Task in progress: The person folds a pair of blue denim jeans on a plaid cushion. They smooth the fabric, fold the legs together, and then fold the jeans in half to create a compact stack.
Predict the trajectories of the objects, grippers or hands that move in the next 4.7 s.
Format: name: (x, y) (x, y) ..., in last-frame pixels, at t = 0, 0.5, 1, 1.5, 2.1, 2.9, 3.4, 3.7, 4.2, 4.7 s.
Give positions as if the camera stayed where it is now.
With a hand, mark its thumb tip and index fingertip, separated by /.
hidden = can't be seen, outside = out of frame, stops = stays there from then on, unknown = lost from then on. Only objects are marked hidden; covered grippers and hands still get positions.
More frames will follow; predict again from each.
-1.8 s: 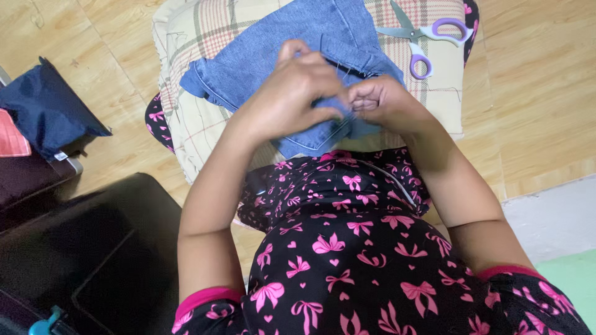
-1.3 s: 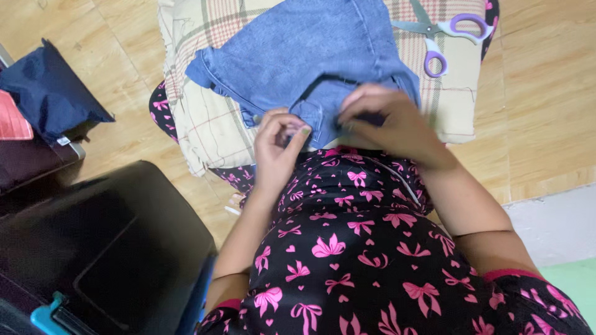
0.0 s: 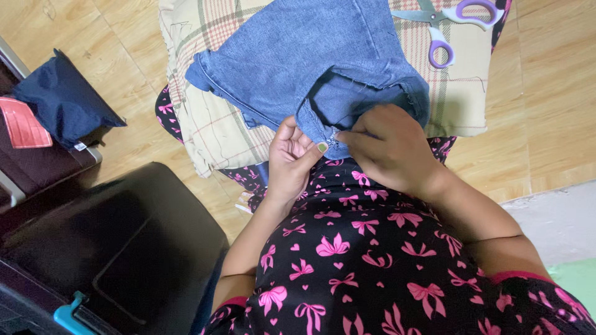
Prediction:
blue denim jeans: (312, 73) (312, 73) (310, 71) (312, 70) (310, 67) (314, 65) (313, 63) (309, 60) (312, 65) (315, 67)
sewing needle with thread: (335, 136) (337, 136) (334, 134) hidden hidden hidden hidden hidden (336, 116) (337, 120)
left hand: (324, 148)/(309, 116) (325, 148)/(314, 117) (328, 145)/(316, 115) (330, 140)/(315, 104) (326, 128)/(319, 126) (325, 134)/(319, 133) (328, 131)/(323, 128) (321, 125)/(316, 122) (324, 130)/(323, 110) (324, 131)/(319, 110)
right hand: (352, 148)/(341, 138) (357, 146)/(345, 138) (345, 139)/(341, 136) (344, 134)/(342, 121) (358, 107)/(362, 110) (349, 132)/(348, 121) (339, 119)/(340, 114) (371, 112)/(378, 122) (358, 118)/(345, 115) (351, 124)/(346, 121)

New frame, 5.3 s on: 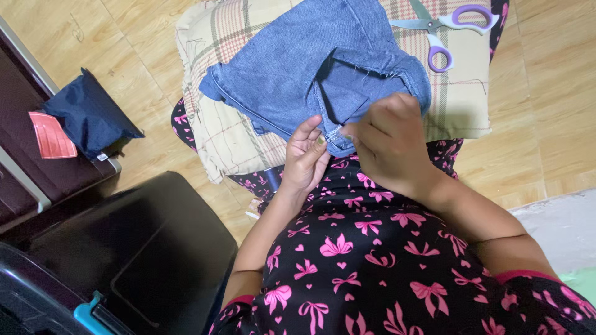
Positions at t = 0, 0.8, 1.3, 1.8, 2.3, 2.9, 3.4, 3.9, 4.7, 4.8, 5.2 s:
left hand: (323, 142)/(319, 119) (329, 146)/(324, 126) (332, 149)/(328, 132) (337, 146)/(334, 123) (334, 143)/(330, 122) (338, 142)/(330, 115) (333, 138)/(316, 113) (335, 143)/(320, 121) (334, 126)/(320, 103) (333, 125)/(319, 102) (332, 125)/(322, 110)
right hand: (352, 135)/(345, 134) (350, 135)/(349, 132) (364, 151)/(349, 137) (349, 134)/(349, 129) (344, 133)/(350, 125) (344, 136)/(340, 130) (348, 138)/(350, 133) (349, 136)/(352, 106) (361, 157)/(361, 159) (360, 153)/(360, 158) (385, 108)/(388, 117)

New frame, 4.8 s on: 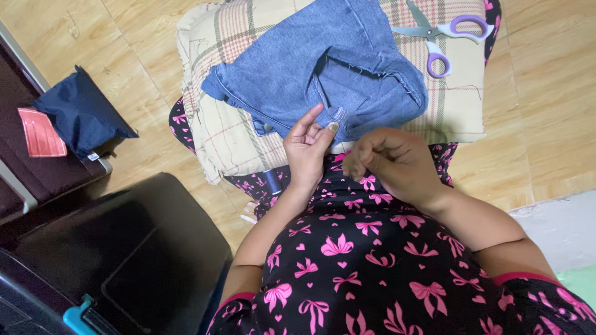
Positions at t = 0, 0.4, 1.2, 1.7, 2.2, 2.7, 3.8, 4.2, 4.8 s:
right hand: (364, 157)/(364, 162) (390, 113)/(392, 122) (363, 127)/(351, 121) (357, 126)/(347, 123) (348, 127)/(352, 122) (351, 127)/(350, 109) (353, 137)/(355, 110) (354, 125)/(355, 97) (350, 114)/(349, 118)

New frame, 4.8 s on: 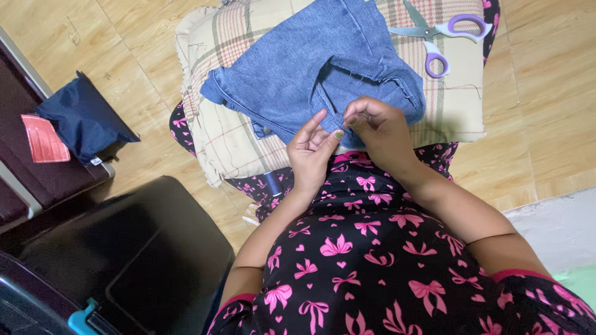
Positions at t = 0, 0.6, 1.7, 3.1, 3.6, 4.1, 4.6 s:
sewing needle with thread: (345, 124) hidden hidden (319, 89) (330, 119) stops
left hand: (339, 136)/(324, 111) (336, 130)/(323, 108) (324, 120)/(339, 110) (330, 124)/(337, 114) (318, 122)/(309, 111) (322, 122)/(312, 115) (320, 122)/(307, 111)
right hand: (346, 116)/(346, 120) (363, 146)/(368, 154) (329, 76)/(318, 73) (318, 84)/(317, 78) (347, 119)/(338, 121) (344, 118)/(338, 119) (344, 125)/(336, 121)

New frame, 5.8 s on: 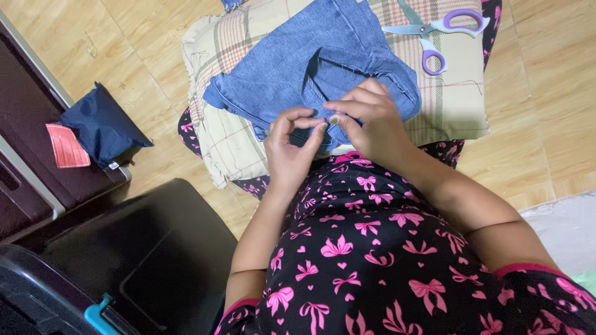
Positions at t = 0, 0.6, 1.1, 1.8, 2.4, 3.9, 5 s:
purple-handled scissors: (432, 31) (432, 31) (432, 31) (432, 31) (432, 31) (371, 113) (434, 68)
sewing needle with thread: (328, 119) (344, 95) (346, 94) (368, 75) hidden hidden hidden
left hand: (322, 127)/(308, 114) (330, 126)/(331, 114) (335, 121)/(330, 110) (333, 122)/(329, 120) (323, 104)/(323, 97) (329, 91)/(326, 87) (190, 53)/(186, 49)
right hand: (333, 119)/(327, 106) (350, 89)/(345, 90) (352, 90)/(348, 91) (376, 68)/(371, 71) (468, 63)/(460, 37) (386, 130)/(373, 108) (446, 86)/(452, 69)

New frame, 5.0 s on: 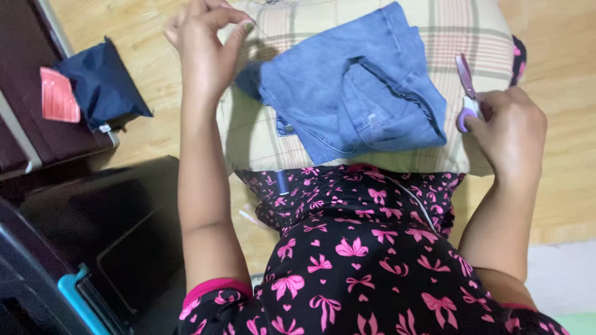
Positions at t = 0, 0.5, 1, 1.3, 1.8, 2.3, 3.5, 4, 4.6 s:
blue denim jeans: (346, 88) (346, 88) (346, 88) (351, 85) (358, 84) (352, 105) (350, 86) (342, 80) (350, 80)
purple-handled scissors: (471, 98) (475, 94) (478, 94) (488, 81) (495, 80) (506, 79) stops
right hand: (473, 118)/(482, 104) (472, 118)/(485, 106) (469, 114)/(482, 103) (467, 101)/(473, 98) (461, 77)/(463, 64) (482, 166)/(464, 151) (461, 38)/(417, 47) (403, 63)/(412, 61) (344, 93)/(343, 54)

